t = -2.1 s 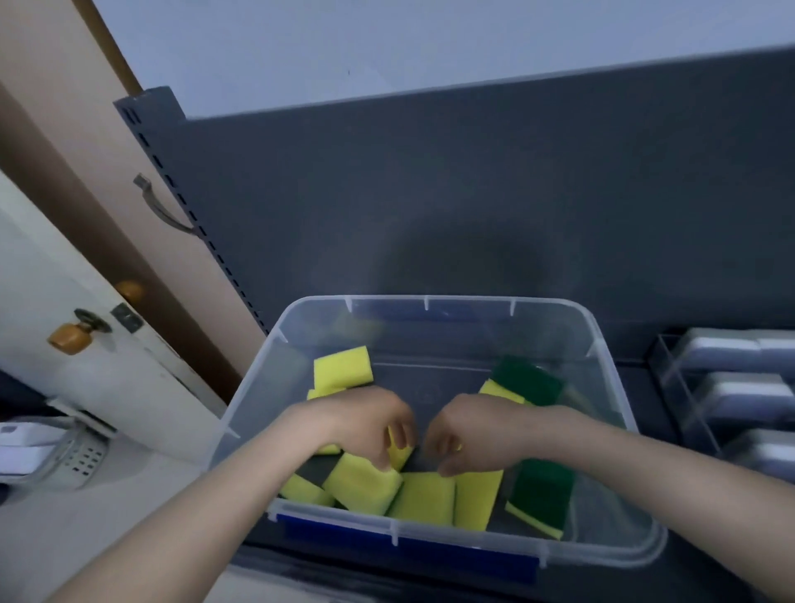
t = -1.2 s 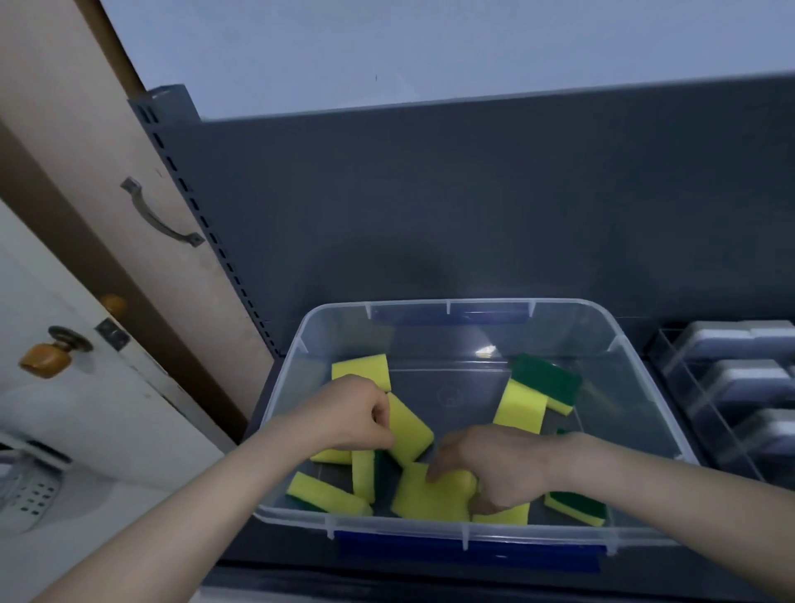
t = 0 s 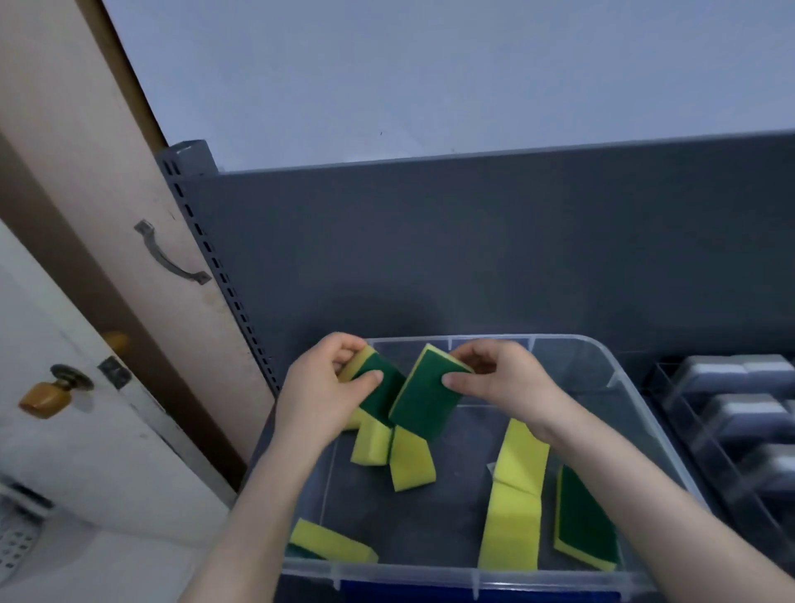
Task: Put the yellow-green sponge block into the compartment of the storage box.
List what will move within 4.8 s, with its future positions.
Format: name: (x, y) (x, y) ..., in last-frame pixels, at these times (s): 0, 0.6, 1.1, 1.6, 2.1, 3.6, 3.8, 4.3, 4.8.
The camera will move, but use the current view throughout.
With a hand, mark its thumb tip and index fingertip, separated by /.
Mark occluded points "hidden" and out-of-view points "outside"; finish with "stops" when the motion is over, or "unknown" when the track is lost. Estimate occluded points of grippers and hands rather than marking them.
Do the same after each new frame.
yellow-green sponge: (375, 383) (445, 355) (584, 411) outside outside outside outside outside outside
yellow-green sponge: (430, 392) (559, 380) (768, 489) outside outside outside outside outside outside
left hand: (379, 374)/(369, 349) (442, 356)/(437, 310) (578, 411)/(579, 355) outside outside outside outside outside outside
right hand: (443, 381)/(446, 369) (574, 383)/(576, 353) outside outside unknown

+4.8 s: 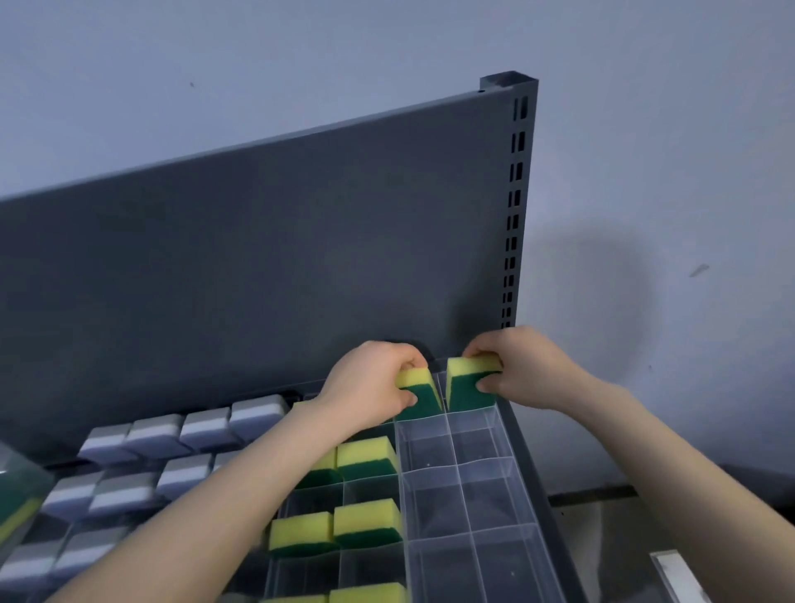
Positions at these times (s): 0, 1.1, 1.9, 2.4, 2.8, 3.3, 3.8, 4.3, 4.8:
left hand: (416, 395)/(423, 360) (414, 403)/(418, 365) (49, 594)/(78, 545) outside outside outside outside outside outside
right hand: (479, 379)/(463, 360) (473, 387)/(455, 350) (169, 571)/(172, 501) outside outside outside outside outside outside

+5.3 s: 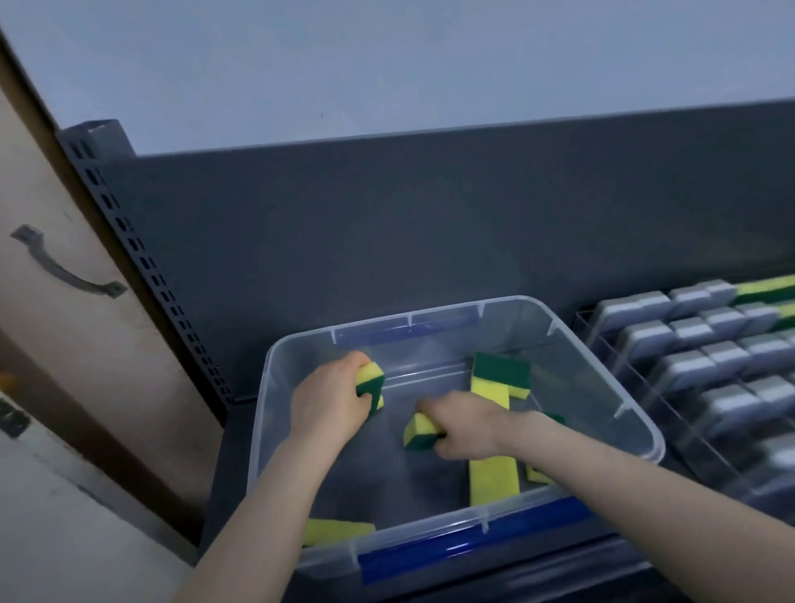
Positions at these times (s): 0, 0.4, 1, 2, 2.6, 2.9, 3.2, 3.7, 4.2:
yellow-green sponge: (369, 383) (464, 344) (674, 298) outside outside outside outside outside outside
yellow-green sponge: (424, 430) (531, 371) (740, 329) outside outside outside outside outside outside
left hand: (362, 384)/(368, 359) (456, 341)/(470, 317) (659, 295)/(673, 264) outside outside outside outside outside outside
right hand: (442, 440)/(431, 417) (547, 377)/(539, 342) (757, 332)/(759, 305) outside outside outside outside outside outside

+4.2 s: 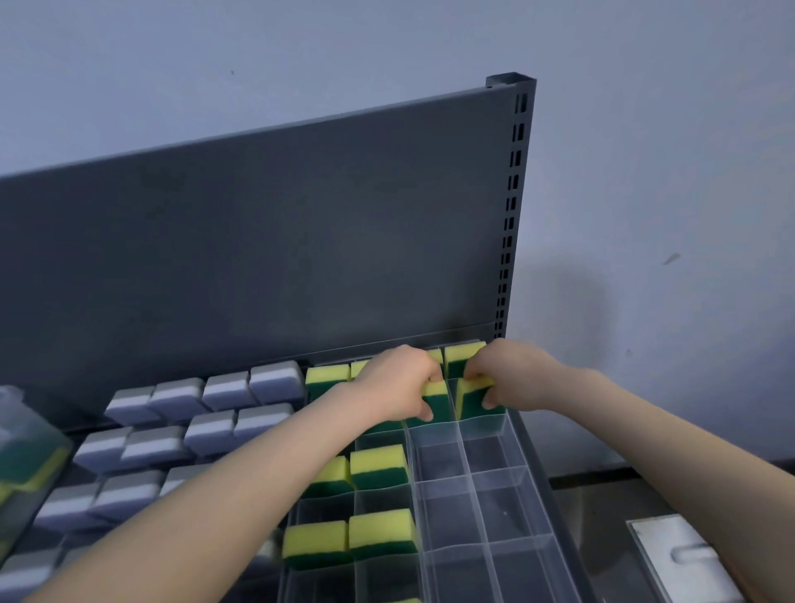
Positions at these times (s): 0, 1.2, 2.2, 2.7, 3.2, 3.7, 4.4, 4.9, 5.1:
yellow-green sponge: (476, 397) (436, 412) stops
left hand: (434, 413)/(438, 367) (232, 425)/(233, 396) outside outside outside outside outside outside outside
right hand: (485, 399)/(466, 374) (322, 400)/(309, 363) outside outside outside outside outside outside outside

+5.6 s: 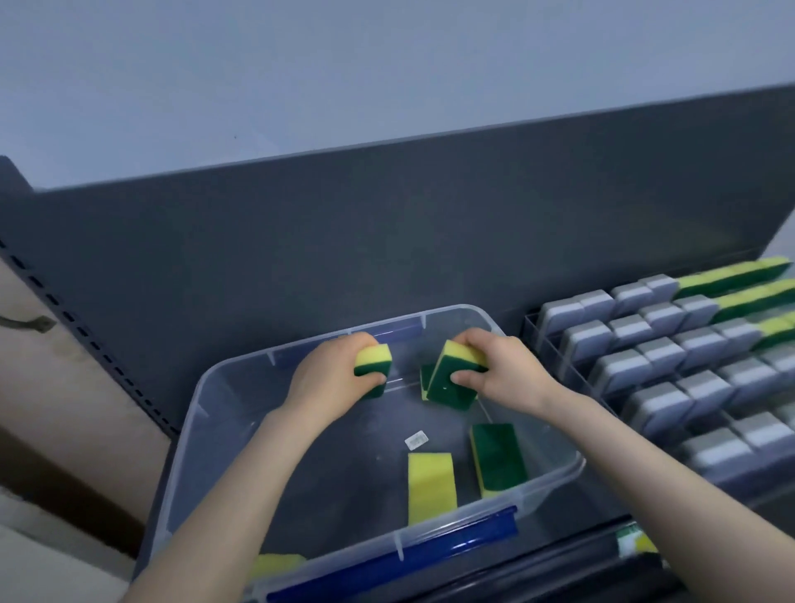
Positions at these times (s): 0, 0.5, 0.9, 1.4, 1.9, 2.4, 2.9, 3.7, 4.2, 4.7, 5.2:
yellow-green sponge: (371, 368) (474, 337) (607, 315) (771, 292) outside outside outside outside outside outside outside
yellow-green sponge: (455, 374) (571, 355) (717, 339) outside outside outside outside outside outside outside outside
left hand: (381, 370)/(379, 349) (488, 345)/(485, 314) (619, 320)/(616, 294) (772, 296)/(773, 271) outside outside outside outside outside outside outside/(784, 278)
right hand: (453, 374)/(452, 349) (567, 348)/(570, 315) (710, 335)/(708, 300) outside outside outside outside outside outside outside outside

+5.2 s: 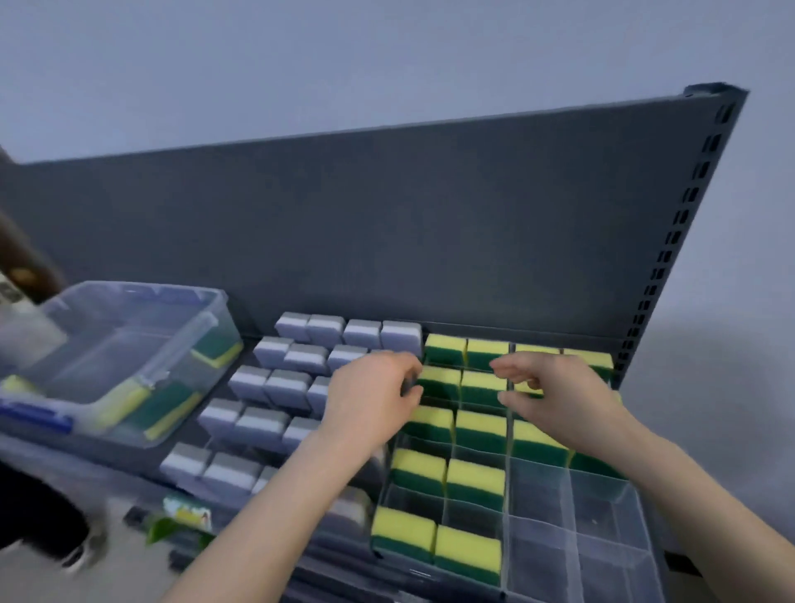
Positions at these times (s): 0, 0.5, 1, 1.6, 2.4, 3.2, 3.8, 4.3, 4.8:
yellow-green sponge: (121, 403) (121, 403) (121, 403) (121, 403) (121, 403) (106, 380) (110, 346) (135, 343) (146, 348)
yellow-green sponge: (164, 410) (164, 410) (164, 410) (164, 410) (164, 410) (163, 413) (132, 350) (148, 354) (150, 371)
left hand: (422, 379)/(427, 363) (245, 404)/(248, 386) (52, 378)/(62, 364) (19, 346)/(29, 336) (118, 356)/(134, 350) (105, 376)/(133, 357) (109, 337)/(127, 327) (128, 333)/(146, 319) (128, 361)/(144, 341)
right hand: (496, 391)/(485, 356) (337, 404)/(333, 379) (120, 390)/(121, 370) (77, 348)/(81, 335) (137, 340)/(150, 331) (156, 412)/(184, 391) (134, 347)/(150, 330) (162, 339)/(167, 328) (161, 360)/(166, 351)

